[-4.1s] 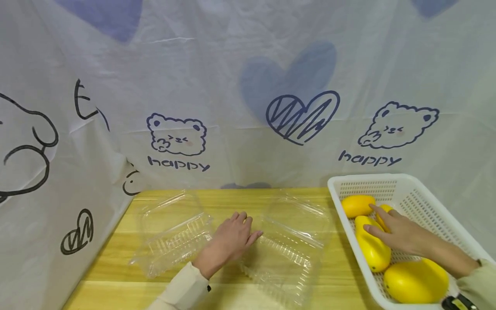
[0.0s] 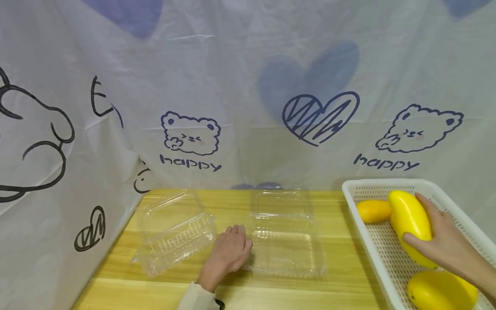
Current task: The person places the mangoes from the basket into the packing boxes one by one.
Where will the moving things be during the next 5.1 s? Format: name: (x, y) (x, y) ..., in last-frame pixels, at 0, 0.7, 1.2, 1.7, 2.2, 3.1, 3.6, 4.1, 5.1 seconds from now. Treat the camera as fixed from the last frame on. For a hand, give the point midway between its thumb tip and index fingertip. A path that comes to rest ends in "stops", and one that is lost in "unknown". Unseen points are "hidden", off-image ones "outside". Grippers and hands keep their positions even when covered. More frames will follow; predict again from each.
large yellow mango: (413, 227) (430, 214) (442, 211) (454, 208) (449, 204) (405, 207) (394, 207) (374, 209) (345, 216)
right hand: (401, 208) (424, 199) (434, 195) (449, 196) (443, 193) (396, 194) (386, 197) (366, 201) (338, 208)

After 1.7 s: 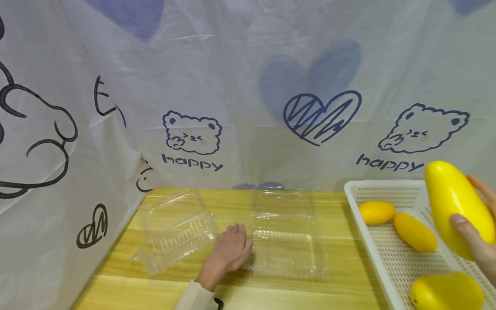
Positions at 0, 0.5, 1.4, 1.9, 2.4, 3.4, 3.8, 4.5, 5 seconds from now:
large yellow mango: (459, 209) (454, 205) (408, 207) (397, 208) (375, 209) (346, 217) (336, 219) (325, 223) (316, 226)
right hand: (454, 196) (448, 194) (398, 195) (388, 197) (368, 202) (339, 208) (329, 211) (318, 216) (311, 219)

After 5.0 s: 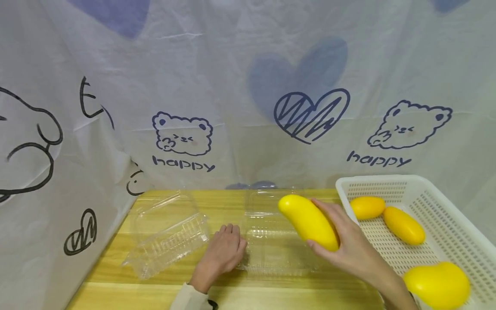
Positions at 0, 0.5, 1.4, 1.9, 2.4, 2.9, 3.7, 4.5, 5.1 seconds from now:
large yellow mango: (309, 223) (299, 227) (284, 234) (280, 240) (278, 245) (276, 247) (275, 251) (277, 254) (279, 254)
right hand: (304, 216) (296, 221) (282, 229) (279, 235) (275, 240) (274, 240) (274, 244) (273, 237) (280, 225)

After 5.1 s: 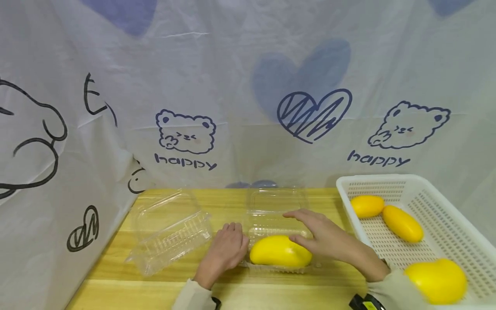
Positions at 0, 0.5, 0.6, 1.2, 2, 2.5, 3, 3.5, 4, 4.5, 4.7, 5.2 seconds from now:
right hand: (283, 223) (296, 214) (299, 211) (327, 195) (348, 195) (349, 199) (349, 204) (349, 205) (349, 207) (348, 203) (349, 201) (356, 198)

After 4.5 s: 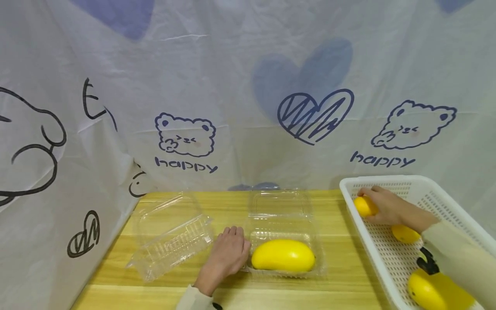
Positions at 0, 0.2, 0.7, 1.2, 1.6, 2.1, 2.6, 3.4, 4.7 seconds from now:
small orange-yellow mango: (367, 207) (367, 205) (375, 202) (379, 197) (384, 195) (388, 193) (394, 190) (384, 189) (340, 200)
right hand: (352, 205) (352, 203) (360, 200) (364, 196) (366, 192) (372, 189) (378, 185) (371, 183) (327, 194)

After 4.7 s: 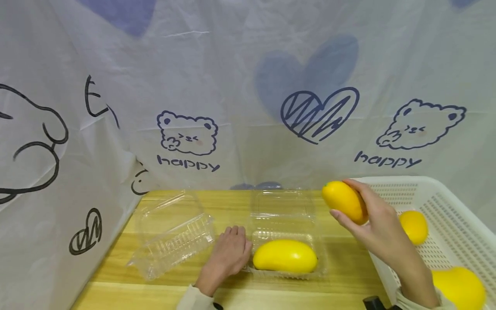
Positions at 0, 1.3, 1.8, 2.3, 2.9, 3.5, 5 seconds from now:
small orange-yellow mango: (345, 202) (309, 210) (299, 214) (291, 220) (289, 221) (282, 227) (270, 233)
right hand: (331, 194) (300, 197) (293, 204) (285, 215) (285, 216) (278, 220) (275, 224)

